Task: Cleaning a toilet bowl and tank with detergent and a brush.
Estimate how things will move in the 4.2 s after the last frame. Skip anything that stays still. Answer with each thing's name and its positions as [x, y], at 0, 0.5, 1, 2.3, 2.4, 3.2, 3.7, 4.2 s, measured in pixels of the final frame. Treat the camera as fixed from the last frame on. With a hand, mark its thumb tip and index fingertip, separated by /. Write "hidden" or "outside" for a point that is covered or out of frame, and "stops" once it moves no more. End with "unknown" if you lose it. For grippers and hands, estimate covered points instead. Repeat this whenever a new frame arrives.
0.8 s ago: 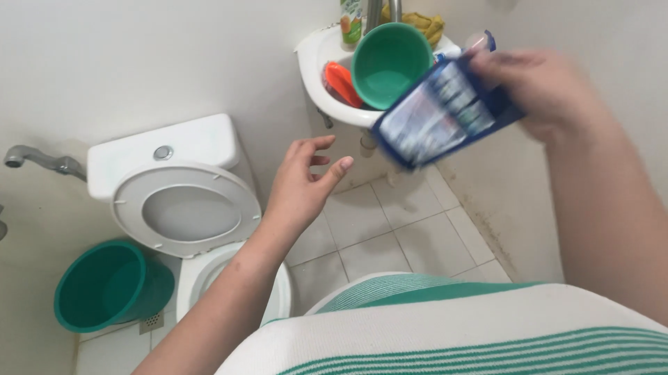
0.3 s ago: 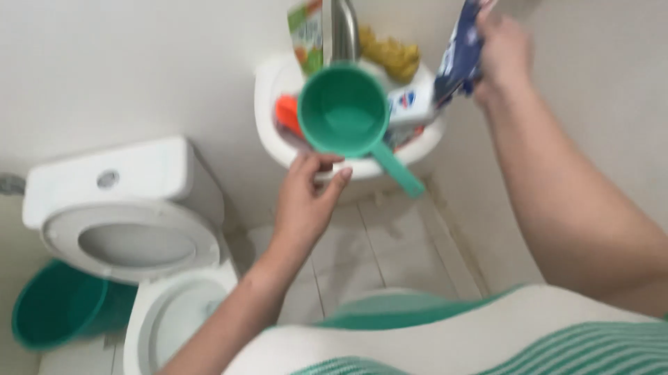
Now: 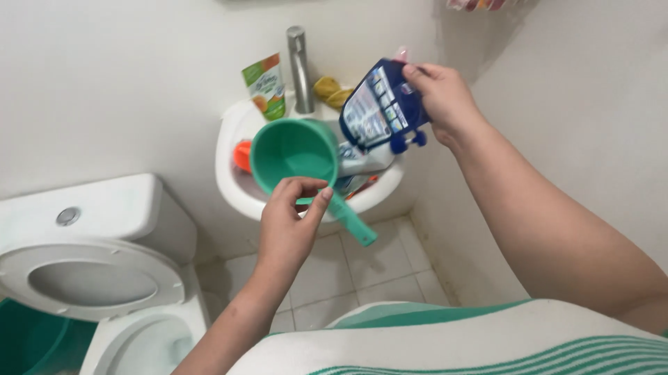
blue detergent pouch: [382, 106] [376, 109] [383, 129] hidden hidden hidden hidden hidden
yellow toilet brush: hidden hidden hidden [666, 326] [666, 326] outside outside outside
left hand: [328, 191]/[325, 188] [364, 168]/[359, 167] [381, 123]/[374, 124] [590, 210]/[595, 201] [605, 218]/[609, 209] [655, 204]/[651, 199] [664, 199]/[662, 193] [652, 202]/[651, 195]
right hand: [411, 67]/[402, 70] [393, 91]/[382, 92] [412, 118]/[417, 109] outside outside outside outside outside

